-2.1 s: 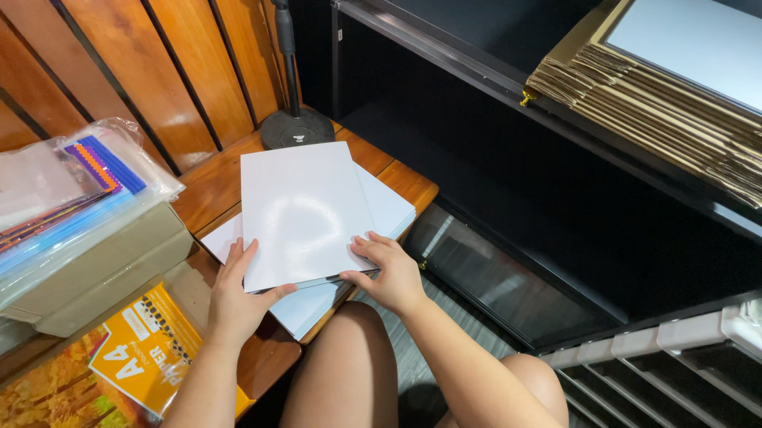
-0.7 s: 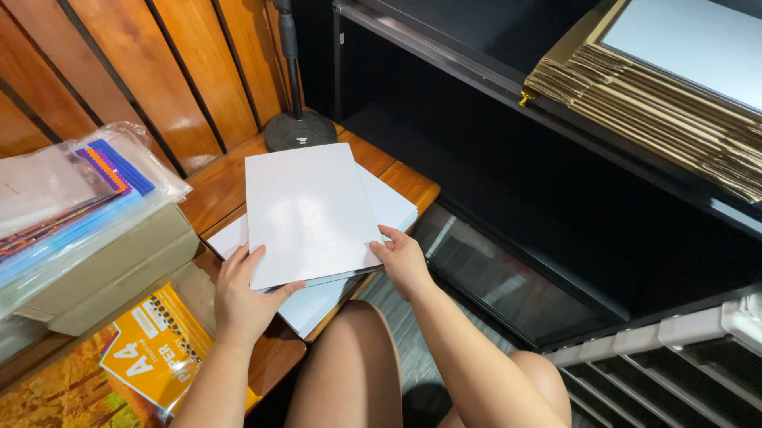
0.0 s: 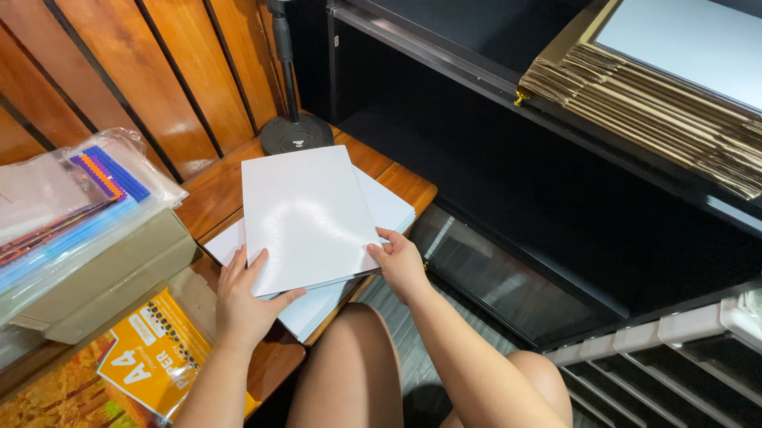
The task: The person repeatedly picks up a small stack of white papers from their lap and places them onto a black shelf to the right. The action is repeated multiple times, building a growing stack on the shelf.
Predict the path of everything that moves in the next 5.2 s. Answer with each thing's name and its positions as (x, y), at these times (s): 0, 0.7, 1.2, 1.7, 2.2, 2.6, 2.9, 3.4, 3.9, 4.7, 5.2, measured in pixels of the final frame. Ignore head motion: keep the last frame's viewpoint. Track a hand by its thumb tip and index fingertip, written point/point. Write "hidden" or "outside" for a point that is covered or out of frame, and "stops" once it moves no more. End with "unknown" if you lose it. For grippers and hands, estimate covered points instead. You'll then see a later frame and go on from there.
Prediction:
glossy white paper sheets: (307, 219) (308, 218) (308, 218) (308, 218) (309, 215) (308, 213) (311, 196) (425, 102) (654, 5) outside (758, 29)
left hand: (306, 291)/(264, 251) (306, 291)/(266, 251) (307, 291)/(267, 252) (307, 291)/(266, 252) (305, 287)/(263, 252) (297, 285)/(258, 248) (298, 278)/(257, 233) (371, 208)/(329, 145) (566, 78)/(532, 28) (667, 49)/(651, 4) (650, 60)/(633, 18)
right hand: (371, 246)/(377, 230) (370, 246)/(377, 231) (371, 246)/(377, 232) (372, 245)/(377, 238) (372, 244)/(376, 237) (372, 244)/(375, 224) (383, 235)/(384, 211) (521, 167)/(530, 131) (746, 95)/outside outside outside

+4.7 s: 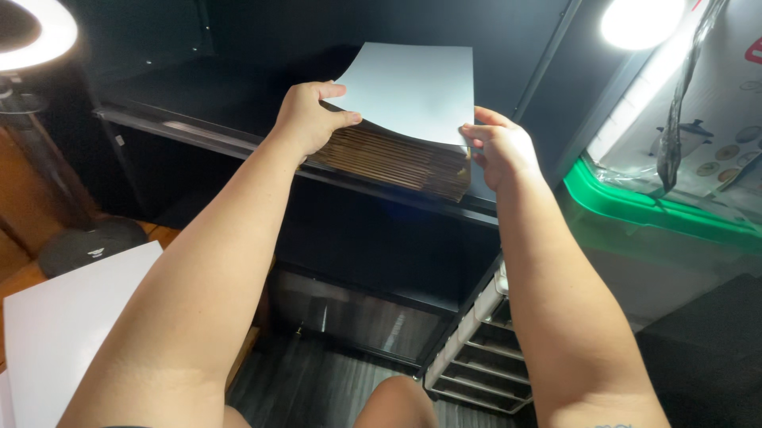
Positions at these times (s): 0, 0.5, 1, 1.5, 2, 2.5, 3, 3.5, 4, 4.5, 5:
glossy white paper sheets: (408, 89) (406, 102) (408, 102) (404, 107) (404, 107) (404, 106) (403, 106) (400, 112) stops
left hand: (358, 121)/(341, 92) (356, 128)/(339, 101) (358, 127)/(339, 100) (358, 127)/(340, 102) (358, 128)/(341, 103) (359, 127)/(342, 104) (336, 127)/(334, 113) (204, 332)/(190, 314) (95, 427)/(26, 402) outside/(38, 401) outside/(41, 402)
right hand: (459, 130)/(473, 109) (456, 136)/(468, 119) (458, 139)/(461, 124) (458, 139)/(462, 129) (459, 138)/(467, 128) (458, 137)/(469, 130) (458, 154)/(453, 150) (309, 252)/(301, 246) (188, 366)/(183, 343) (171, 392)/(172, 348) (166, 394)/(171, 350)

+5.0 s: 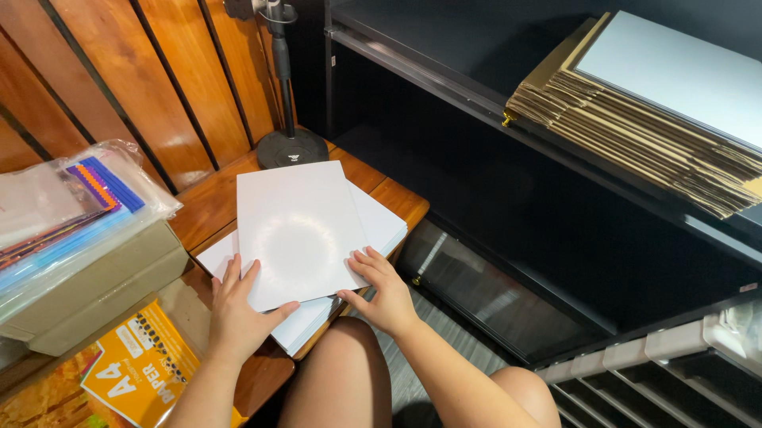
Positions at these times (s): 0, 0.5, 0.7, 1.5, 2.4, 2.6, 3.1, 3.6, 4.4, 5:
right hand: (341, 296)/(349, 261) (341, 296)/(350, 261) (342, 295)/(351, 262) (342, 295)/(350, 262) (346, 283)/(376, 251) (346, 282)/(376, 252) (349, 278)/(376, 254) (363, 264)/(374, 255) (375, 255)/(370, 253) (372, 256)/(369, 252)

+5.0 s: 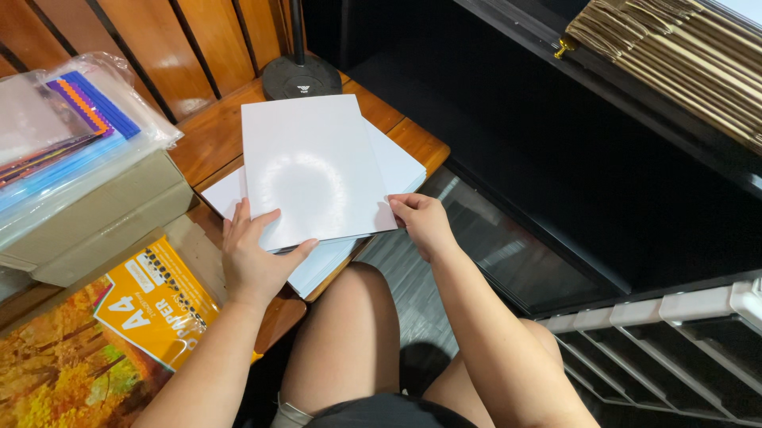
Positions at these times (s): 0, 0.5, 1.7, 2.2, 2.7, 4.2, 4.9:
glossy white paper sheets: (314, 170) (314, 170) (312, 170) (313, 170) (312, 170) (314, 169) (322, 155)
left hand: (316, 244)/(277, 212) (315, 241)/(278, 213) (318, 249)/(276, 208) (318, 246)/(278, 210) (317, 247)/(282, 212) (313, 244)/(281, 211) (298, 240)/(278, 200)
right hand: (388, 201)/(385, 197) (388, 205)/(388, 196) (385, 205)/(388, 195) (385, 206)/(387, 195) (385, 207)/(388, 196) (383, 203)/(383, 202) (403, 200)/(391, 177)

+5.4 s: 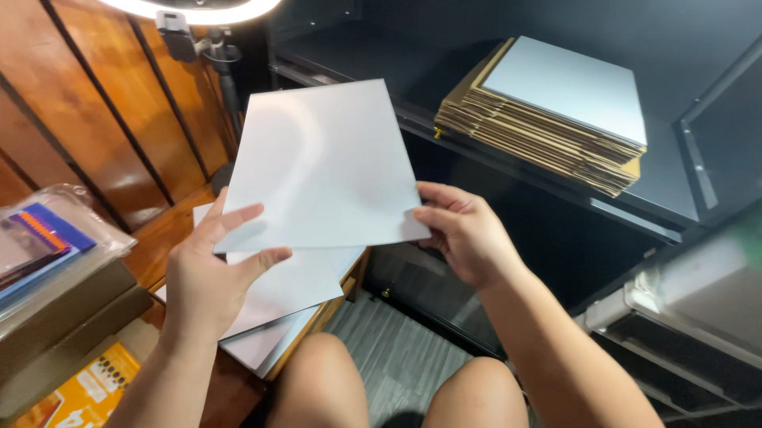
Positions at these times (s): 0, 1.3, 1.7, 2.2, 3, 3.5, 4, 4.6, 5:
glossy white paper sheets: (323, 166) (573, 64) (565, 73) (559, 78) stops
left hand: (285, 251)/(258, 209) (537, 92)/(520, 59) (527, 96)/(508, 63) (524, 98)/(506, 70) (525, 97)/(505, 72) (524, 98)/(505, 73) (525, 98)/(505, 74) (468, 172)/(461, 143) (299, 284)/(293, 266)
right hand: (416, 213)/(405, 188) (655, 117)/(660, 99) (643, 118)/(645, 100) (637, 124)/(639, 109) (637, 121)/(644, 111) (638, 120)/(645, 110) (645, 128)/(643, 121) (584, 164)/(589, 156) (431, 221)/(427, 212)

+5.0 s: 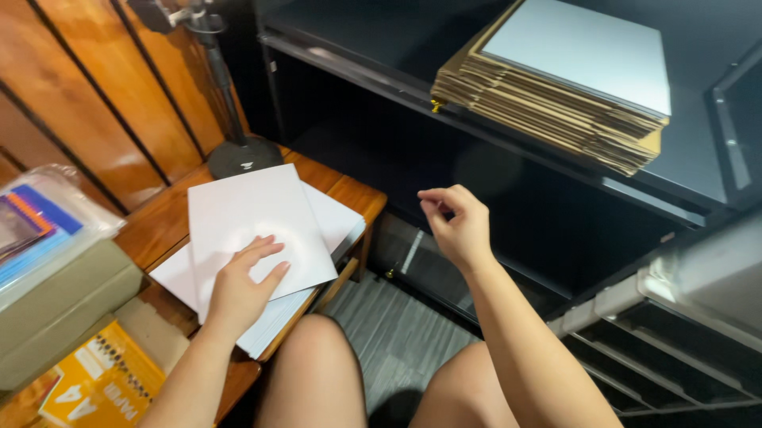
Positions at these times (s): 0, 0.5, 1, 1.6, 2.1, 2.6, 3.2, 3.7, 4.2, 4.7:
glossy white paper sheets: (257, 233) (257, 233) (257, 233) (257, 233) (257, 233) (257, 233) (239, 234) stops
left hand: (288, 268)/(283, 249) (262, 306)/(243, 277) (266, 305)/(244, 277) (267, 305)/(243, 279) (267, 303)/(244, 280) (267, 302)/(245, 280) (266, 301)/(245, 283) (258, 298)/(211, 273) (259, 297)/(208, 273) (262, 308)/(211, 276)
right hand: (425, 203)/(420, 194) (315, 274)/(309, 254) (295, 298)/(300, 261) (293, 299)/(300, 261) (292, 296)/(300, 261) (292, 295)/(300, 261) (293, 295)/(301, 261) (294, 284)/(302, 261) (293, 280)/(320, 244) (323, 261)/(337, 237)

